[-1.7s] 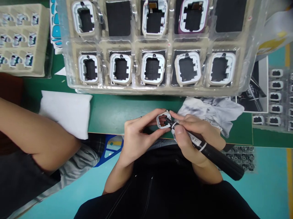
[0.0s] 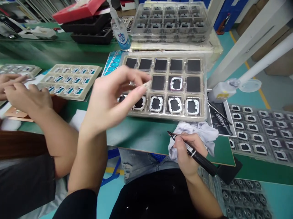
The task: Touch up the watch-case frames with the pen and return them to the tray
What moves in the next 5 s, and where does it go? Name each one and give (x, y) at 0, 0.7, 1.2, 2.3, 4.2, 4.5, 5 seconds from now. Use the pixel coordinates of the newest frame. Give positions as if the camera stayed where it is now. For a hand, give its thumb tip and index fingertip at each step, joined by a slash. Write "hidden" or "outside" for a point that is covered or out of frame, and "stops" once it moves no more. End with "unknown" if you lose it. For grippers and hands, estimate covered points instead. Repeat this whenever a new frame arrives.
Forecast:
black touch-up pen: (193, 153) (192, 155) (184, 154) (185, 155) (198, 159) (195, 156) (193, 155)
white watch-case frame: (146, 85) (154, 134) (159, 137) (160, 138) (155, 139) (157, 84) hidden
left hand: (150, 92)/(145, 91) (162, 142)/(158, 126) (164, 142)/(162, 131) (162, 141)/(164, 132) (165, 153)/(158, 130) (167, 103)/(158, 75) (173, 96)/(174, 91)
right hand: (177, 137)/(178, 142) (174, 139)/(175, 142) (166, 141)/(164, 141) (166, 137)/(163, 141) (177, 142)/(177, 142) (177, 141)/(180, 142) (177, 139)/(177, 140)

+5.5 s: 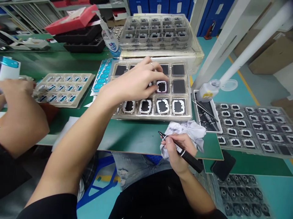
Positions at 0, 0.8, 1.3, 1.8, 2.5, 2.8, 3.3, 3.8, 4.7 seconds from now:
black touch-up pen: (181, 151) (183, 153) (177, 152) (171, 152) (172, 151) (171, 155) (171, 153) stops
purple and white watch-case frame: (162, 86) (144, 107) (150, 137) stops
left hand: (161, 89)/(162, 85) (150, 106)/(149, 96) (155, 144)/(150, 129) (155, 142)/(154, 131) (154, 141)/(155, 133) (154, 142)/(154, 133) (155, 143)/(154, 133) (155, 143)/(154, 133) (156, 149)/(152, 131)

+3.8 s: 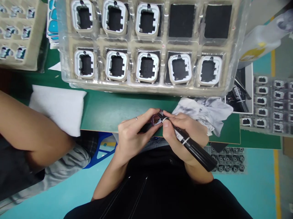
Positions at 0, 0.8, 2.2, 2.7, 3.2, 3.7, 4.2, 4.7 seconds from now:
black touch-up pen: (188, 142) (192, 144) hidden (214, 155) (208, 152) (206, 149) (206, 147) (206, 144)
white watch-case frame: (115, 18) (115, 18) (115, 18) (115, 18) (115, 18) outside outside outside
white watch-case frame: (147, 21) (147, 21) (147, 21) (147, 21) (147, 21) outside outside outside
purple and white watch-case frame: (157, 119) (156, 119) (182, 44) outside outside hidden outside outside
clear and beige compartment tray: (148, 23) (148, 23) (148, 23) (148, 23) (148, 23) outside outside (164, 0)
left hand: (161, 124)/(161, 112) (163, 132)/(159, 110) unknown

